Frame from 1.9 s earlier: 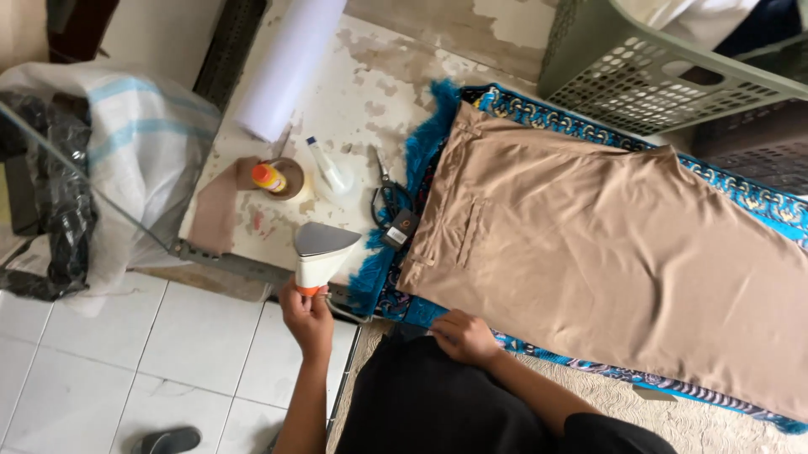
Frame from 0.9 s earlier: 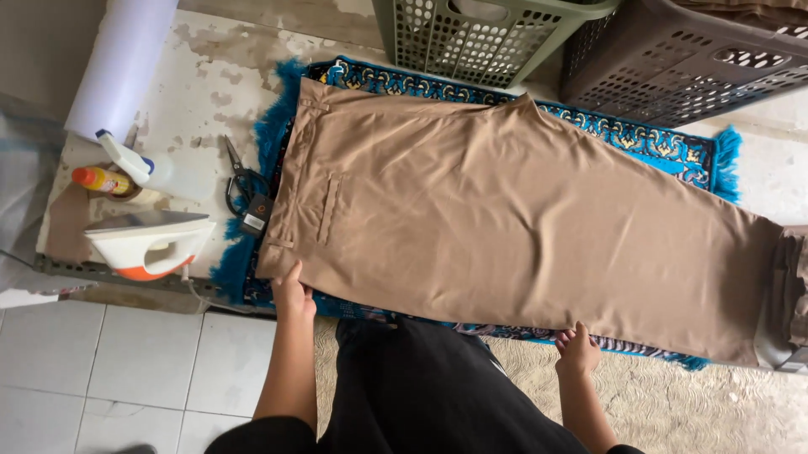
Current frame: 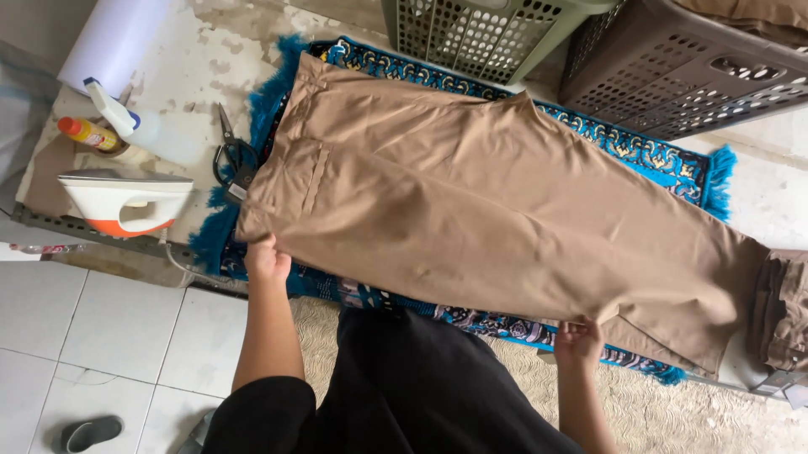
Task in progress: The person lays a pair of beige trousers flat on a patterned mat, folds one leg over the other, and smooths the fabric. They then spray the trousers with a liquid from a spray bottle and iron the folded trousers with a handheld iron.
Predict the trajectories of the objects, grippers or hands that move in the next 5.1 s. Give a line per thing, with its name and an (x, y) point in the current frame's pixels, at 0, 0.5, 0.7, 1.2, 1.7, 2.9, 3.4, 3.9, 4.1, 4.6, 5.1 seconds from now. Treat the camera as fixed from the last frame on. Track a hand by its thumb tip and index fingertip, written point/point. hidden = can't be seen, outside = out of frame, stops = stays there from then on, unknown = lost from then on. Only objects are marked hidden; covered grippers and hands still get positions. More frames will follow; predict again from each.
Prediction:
beige trousers: (486, 212) (484, 210) (483, 211) (481, 210) (476, 210) (478, 207) (492, 208) (486, 208) (486, 215) (509, 217) (510, 216)
left hand: (273, 232)/(268, 230) (271, 225)/(263, 230) (273, 222)/(246, 234) (255, 222)/(238, 217) (256, 211)/(245, 210) (285, 239)/(266, 252) (466, 290)/(467, 263) (465, 291)/(461, 262) (443, 286)/(432, 260) (376, 269)/(338, 269) (452, 266)/(450, 239)
right hand: (582, 317)/(587, 318) (580, 317)/(586, 317) (595, 319)/(594, 314) (594, 318)/(592, 315) (604, 317)/(601, 308) (678, 336)/(646, 322) (740, 345)/(739, 355) (699, 363)/(710, 381) (689, 364)/(715, 379) (677, 336)/(701, 328) (610, 302)/(640, 277)

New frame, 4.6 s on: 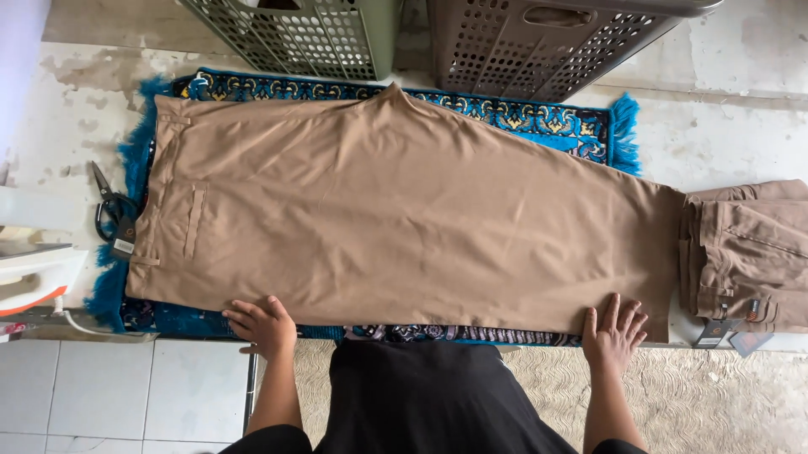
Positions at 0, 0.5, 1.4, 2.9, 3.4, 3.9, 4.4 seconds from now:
beige trousers: (398, 217) (395, 216) (388, 203) (383, 240) (377, 243) (377, 243) (378, 254)
left hand: (269, 297)/(232, 304) (344, 280)/(336, 253) (340, 196)/(334, 177) (286, 223)/(303, 195) (301, 234)/(306, 191) (377, 257)/(410, 242) (377, 263)/(405, 243)
right hand: (593, 307)/(621, 294) (517, 285)/(540, 254) (455, 225)/(459, 201) (476, 224)/(462, 216) (473, 238)/(463, 228) (547, 238)/(562, 211) (638, 231)/(638, 229)

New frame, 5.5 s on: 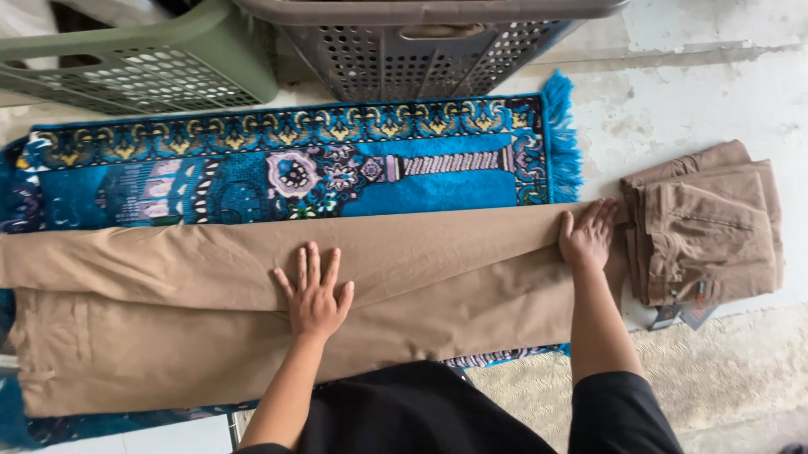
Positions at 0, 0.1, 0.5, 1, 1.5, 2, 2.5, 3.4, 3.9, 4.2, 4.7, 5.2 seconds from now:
left hand: (350, 283)/(336, 251) (350, 285)/(336, 252) (348, 285)/(325, 249) (137, 258)/(113, 234) (58, 253)/(1, 241) (212, 263)/(194, 227) (62, 235)/(51, 217) (46, 211)/(40, 233) (161, 248)/(151, 221) (127, 246)/(120, 216) (98, 239)/(74, 209) (113, 236)/(89, 213)
right hand: (566, 210)/(603, 200) (562, 210)/(599, 199) (399, 248)/(410, 212) (368, 245)/(375, 212) (365, 244)/(373, 211) (260, 266)/(251, 238) (418, 231)/(436, 207) (412, 230)/(432, 205) (282, 249)/(275, 213) (156, 264)/(142, 227) (243, 251)/(231, 227) (385, 249)/(419, 215)

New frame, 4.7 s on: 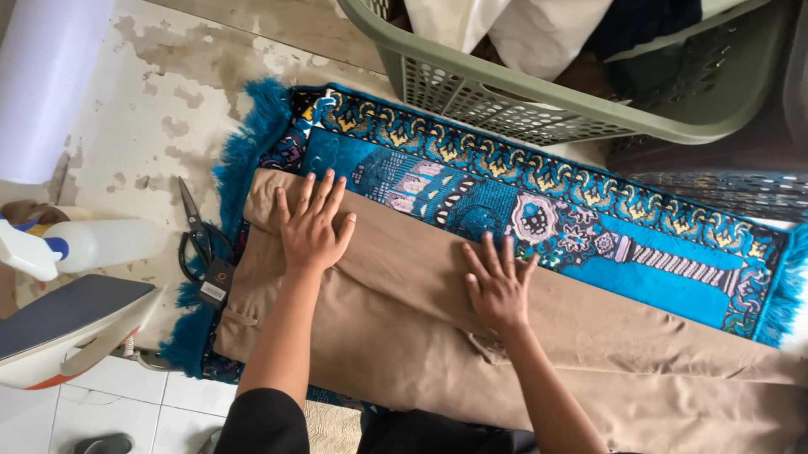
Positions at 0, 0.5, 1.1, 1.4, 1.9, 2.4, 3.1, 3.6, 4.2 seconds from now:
left hand: (352, 214)/(345, 179) (355, 212)/(342, 181) (574, 336)/(579, 303) (570, 335)/(575, 301) (565, 341)/(578, 317) (618, 345)/(632, 315) (653, 348)/(665, 310) stops
right hand: (467, 275)/(464, 246) (589, 323)/(636, 304) (656, 329)/(677, 303) (780, 351)/(806, 351) (781, 361)/outside (806, 343)/outside (796, 335)/outside (719, 317)/(748, 290) (781, 330)/(802, 313)

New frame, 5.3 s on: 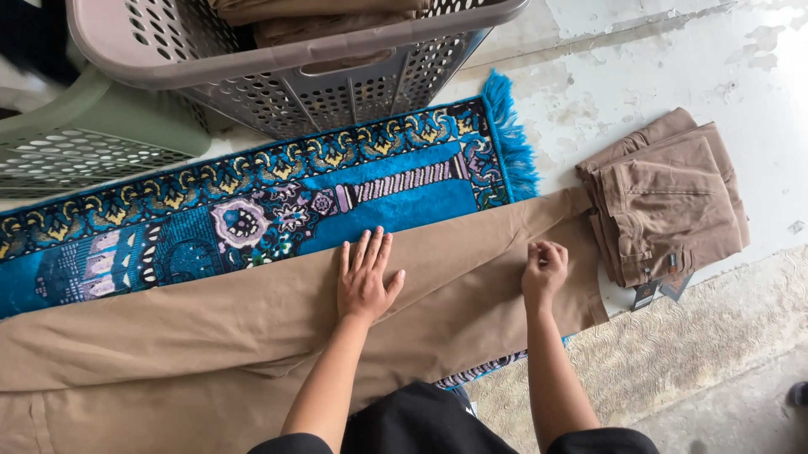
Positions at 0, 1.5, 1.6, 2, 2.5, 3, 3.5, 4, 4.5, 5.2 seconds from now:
white spray bottle: hidden outside outside outside outside outside outside outside outside (359, 417)
left hand: (402, 274)/(390, 235) (301, 429)/(286, 398) (289, 445)/(269, 417) outside outside outside outside outside (226, 399)/(215, 363) (280, 394)/(282, 355)

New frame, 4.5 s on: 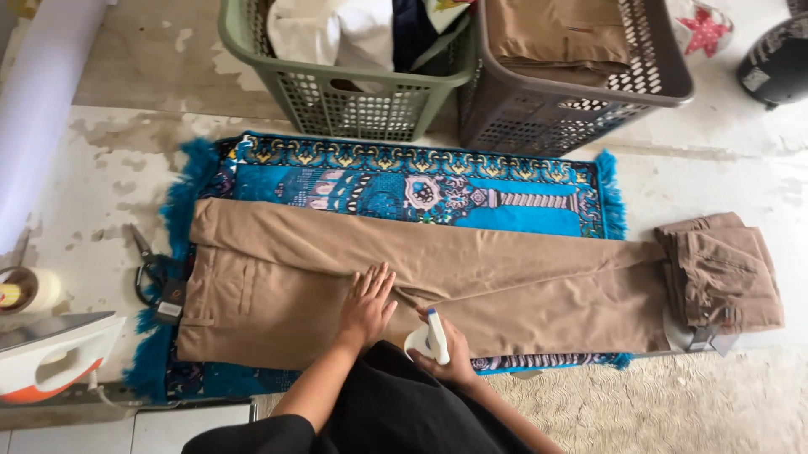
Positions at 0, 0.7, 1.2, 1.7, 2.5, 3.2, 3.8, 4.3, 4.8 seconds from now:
white spray bottle: (428, 340) (484, 351) (518, 345) (541, 336) (535, 343) (557, 334) (566, 337) (571, 341) (582, 338)
left hand: (395, 303)/(393, 274) (426, 316)/(435, 287) (448, 325)/(463, 291) (456, 328)/(469, 294) stops
right hand: (409, 349)/(421, 307) (479, 330)/(486, 323) (518, 323)/(525, 316) (535, 317)/(539, 306) (526, 321)/(533, 313) (557, 308)/(566, 307) (577, 309)/(584, 310) (578, 313)/(582, 312) (593, 307)/(597, 309)

